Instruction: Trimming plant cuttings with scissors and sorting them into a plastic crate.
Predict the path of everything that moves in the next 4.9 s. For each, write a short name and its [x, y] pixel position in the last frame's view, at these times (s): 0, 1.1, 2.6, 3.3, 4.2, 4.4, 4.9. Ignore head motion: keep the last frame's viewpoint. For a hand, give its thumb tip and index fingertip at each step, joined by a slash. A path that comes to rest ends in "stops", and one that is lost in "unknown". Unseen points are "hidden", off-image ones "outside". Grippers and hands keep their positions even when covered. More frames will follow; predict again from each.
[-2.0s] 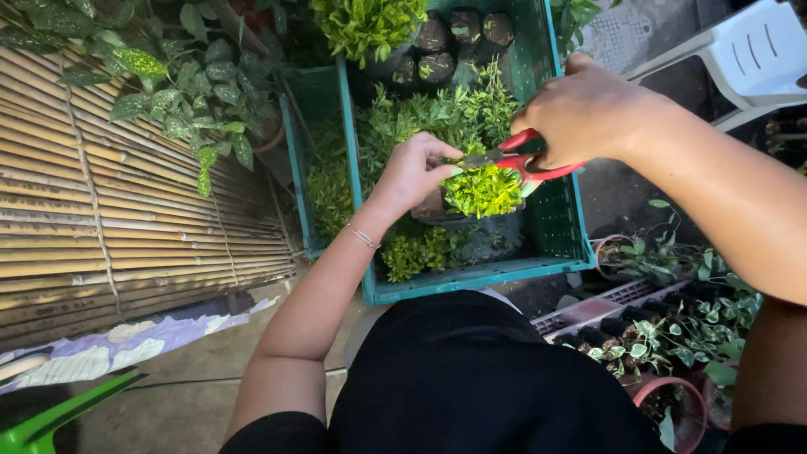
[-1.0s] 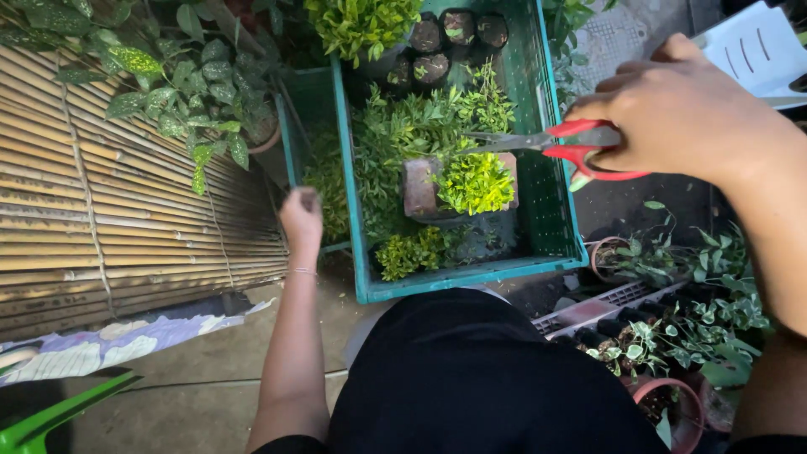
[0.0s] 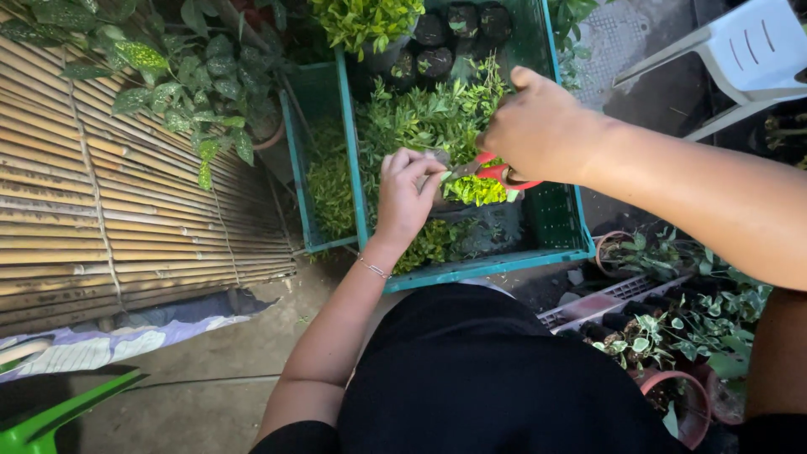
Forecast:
red-handled scissors: [482, 169] [551, 206] [512, 209] [559, 183] [511, 221] [503, 224] [504, 219]
left hand: [441, 178]/[438, 171] [486, 190]/[501, 139] [494, 176]/[495, 176] [317, 220]/[318, 214] [380, 153]/[370, 141] [381, 137]/[370, 128] [433, 100]/[425, 81]
right hand: [518, 183]/[505, 152] [559, 247]/[569, 200] [528, 228]/[530, 207] [544, 218]/[571, 189] [521, 224]/[518, 209] [506, 217]/[512, 220] [504, 184]/[519, 177]

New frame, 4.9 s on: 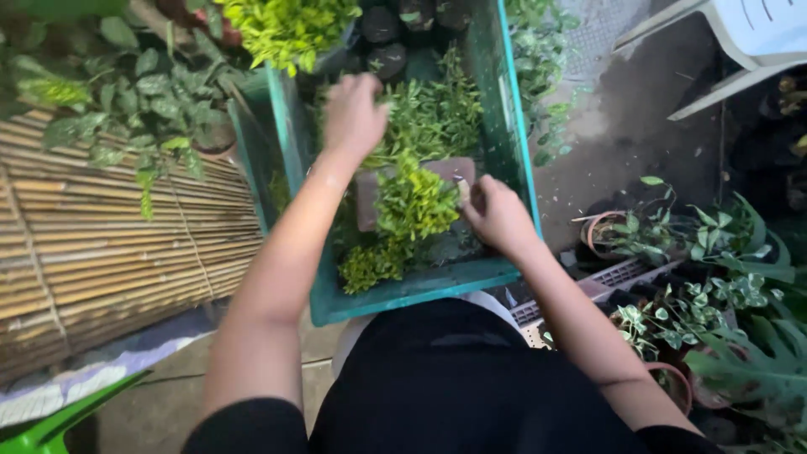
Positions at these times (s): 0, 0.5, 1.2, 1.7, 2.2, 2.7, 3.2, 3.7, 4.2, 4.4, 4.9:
small wooden-handled knife: [464, 192] [493, 217] [552, 118] [331, 156] [238, 212] [243, 190] [274, 193] [274, 222] [294, 159] [237, 212] [249, 234]
bunch of leafy stem cuttings: [454, 107] [455, 99] [459, 15] [279, 148] [224, 261] [235, 266] [229, 276] [235, 270] [218, 292] stops
left hand: [385, 109]/[374, 89] [454, 93]/[434, 72] [449, 32]/[449, 8] [285, 193]/[275, 163] [229, 252]/[224, 252] [215, 270]/[217, 274] [220, 273]/[193, 244] [238, 258]/[224, 251] [217, 274]/[207, 275] [217, 275]/[204, 270] [223, 274]/[212, 267]
right hand: [462, 202]/[479, 193] [495, 232]/[492, 204] [532, 147]/[527, 133] [309, 144]/[320, 146] [235, 218]/[233, 217] [235, 194]/[242, 198] [262, 197]/[285, 193] [259, 219]/[264, 219] [289, 135]/[292, 145] [241, 203]/[251, 198] [271, 202]/[263, 193]

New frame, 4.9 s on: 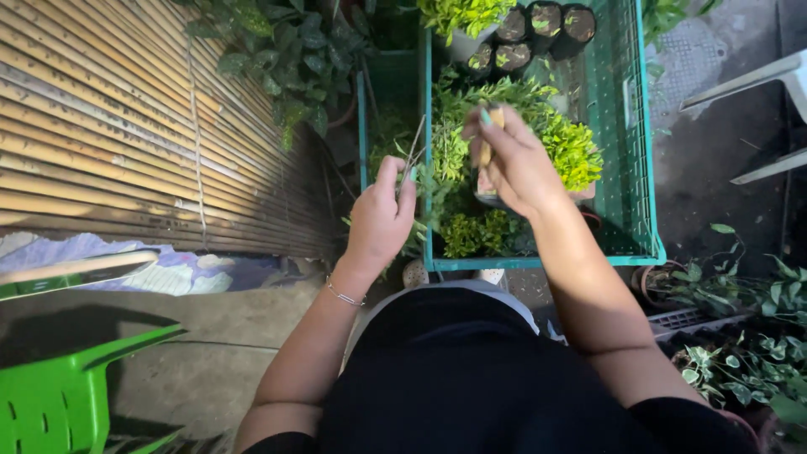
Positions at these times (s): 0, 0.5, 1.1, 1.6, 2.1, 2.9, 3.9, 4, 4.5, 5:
small wooden-handled knife: [490, 130] [509, 134] [541, 141] [651, 143] [733, 116] [690, 152] [712, 139] [710, 146] [679, 160] [754, 122]
bunch of leafy stem cuttings: [410, 192] [436, 196] [466, 214] [528, 219] [612, 218] [640, 193] [614, 208] [609, 217] [605, 229] [597, 232]
left hand: [412, 181]/[404, 172] [439, 189]/[437, 173] [468, 187]/[469, 168] [561, 163]/[561, 172] [648, 163]/[662, 155] [667, 148]/[662, 134] [641, 138]/[643, 140] [636, 142]/[643, 141] [647, 156]/[645, 169] [633, 159]/[638, 170]
right hand: [482, 121]/[474, 113] [482, 134]/[481, 134] [508, 138]/[503, 140] [610, 125]/[603, 132] [714, 119]/[709, 108] [702, 131]/[675, 149] [727, 132]/[699, 129] [727, 138]/[702, 135] [692, 147]/[672, 155] [782, 106]/[749, 106]

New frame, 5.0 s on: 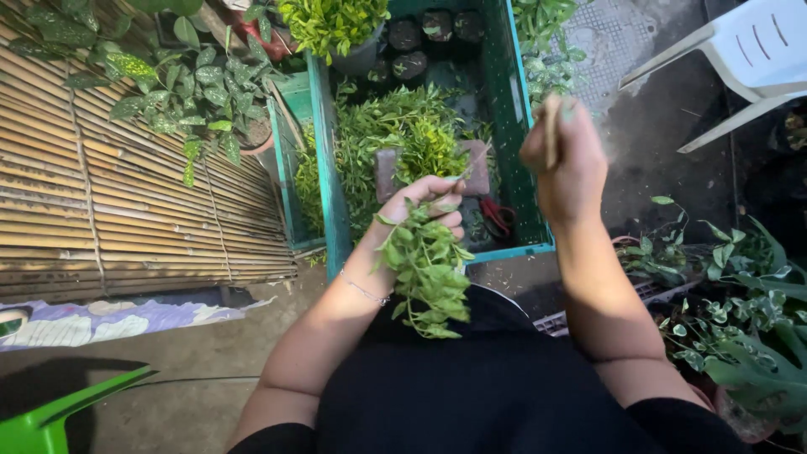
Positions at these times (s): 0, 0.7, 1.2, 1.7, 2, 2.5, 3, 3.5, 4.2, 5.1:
small wooden-handled knife: [551, 129] [485, 175] [539, 128] [480, 166] [515, 140] [472, 172] [471, 174] [472, 170] [489, 148] [458, 177]
bunch of leafy stem cuttings: [426, 259] [432, 255] [439, 238] [447, 223] [398, 215] [371, 213] [345, 190] [329, 164] [323, 160] [326, 179]
left hand: [449, 181]/[453, 192] [454, 175]/[451, 187] [449, 173]/[454, 174] [459, 173]/[457, 171] [453, 184]/[449, 179] [445, 179]/[446, 159] [427, 165]/[433, 148] [436, 161]/[435, 154] [440, 157]/[429, 170] [433, 160]/[435, 151]
right hand: [569, 111]/[543, 114] [489, 164]/[481, 166] [559, 127]/[548, 132] [487, 155]/[481, 161] [529, 137]/[513, 139] [479, 161]/[472, 168] [481, 157]/[468, 165] [474, 153]/[460, 162] [492, 140]/[474, 152] [467, 166]/[457, 172]

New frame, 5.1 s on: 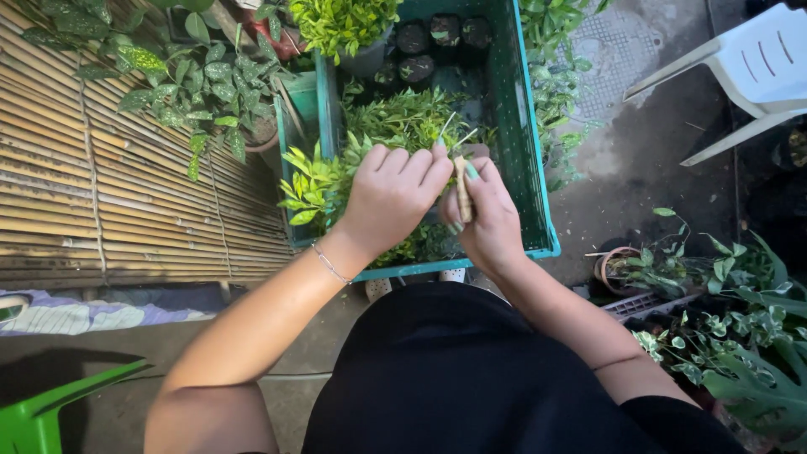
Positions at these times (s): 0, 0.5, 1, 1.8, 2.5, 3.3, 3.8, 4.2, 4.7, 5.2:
small wooden-handled knife: [462, 184] [521, 117] [536, 123] [557, 132] [581, 179] [592, 200] hidden hidden hidden hidden
small bushy plant in a black bag: [431, 134] [431, 134] [431, 134] [431, 134] [423, 166] [462, 218] [452, 240] [444, 237] [436, 235] [428, 234]
bunch of leafy stem cuttings: [330, 183] [392, 223] [379, 230] [526, 46] [635, 113] [647, 144] [627, 158] [604, 142] [653, 160] [677, 168]
left hand: [436, 167]/[439, 158] [423, 161]/[422, 157] [433, 170]/[432, 176] [354, 195]/[341, 167] [430, 213]/[420, 178] [466, 262]/[467, 227] [429, 249]/[441, 238] [424, 244]/[424, 245] [482, 259]/[481, 256] [461, 262]/[460, 262]
right hand: [471, 173]/[461, 179] [529, 119]/[527, 113] [461, 179]/[433, 155] [515, 131]/[520, 121] [546, 174]/[558, 171] [560, 195]/[569, 186] [531, 211]/[540, 199] [515, 204]/[523, 191] [549, 211]/[559, 193] [564, 212]/[575, 198]

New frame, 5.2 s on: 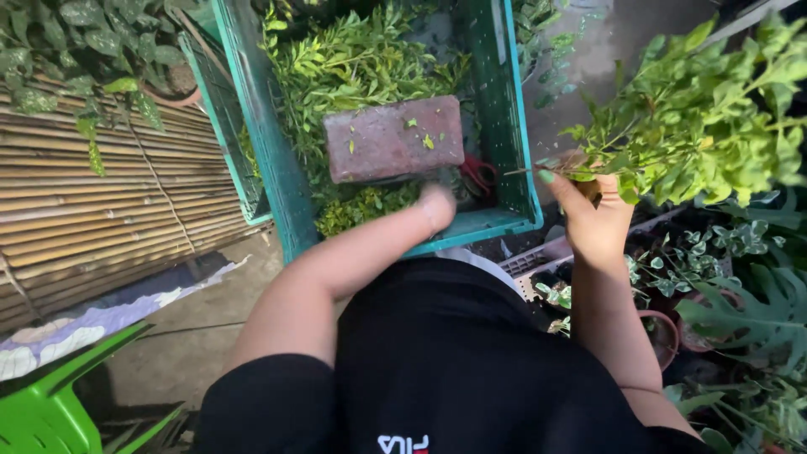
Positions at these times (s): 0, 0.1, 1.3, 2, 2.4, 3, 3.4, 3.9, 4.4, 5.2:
red-handled scissors: [475, 175] [475, 175] [481, 184] [316, 89] [337, 78] stops
bunch of leafy stem cuttings: [694, 124] [691, 113] [705, 26] [663, 9] [680, 32] [689, 39] [694, 35] [560, 17] [424, 75] [400, 105]
black seedling bag of soil: outside outside outside outside outside outside outside [376, 146] [360, 177] [342, 202]
left hand: [443, 213]/[442, 212] [439, 213]/[439, 213] [475, 189]/[466, 186] [295, 77]/[295, 91] outside outside outside [350, 117]/[340, 120] [357, 138]/[346, 142] [376, 156]/[367, 122]
right hand: [550, 178]/[564, 162] [549, 176]/[563, 156] [567, 121]/[588, 101] [529, 110]/[546, 92] [549, 114]/[567, 101] [554, 126]/[561, 115] [552, 133]/[557, 127] [458, 128]/[463, 117] [402, 142]/[410, 136] [387, 161]/[391, 135]

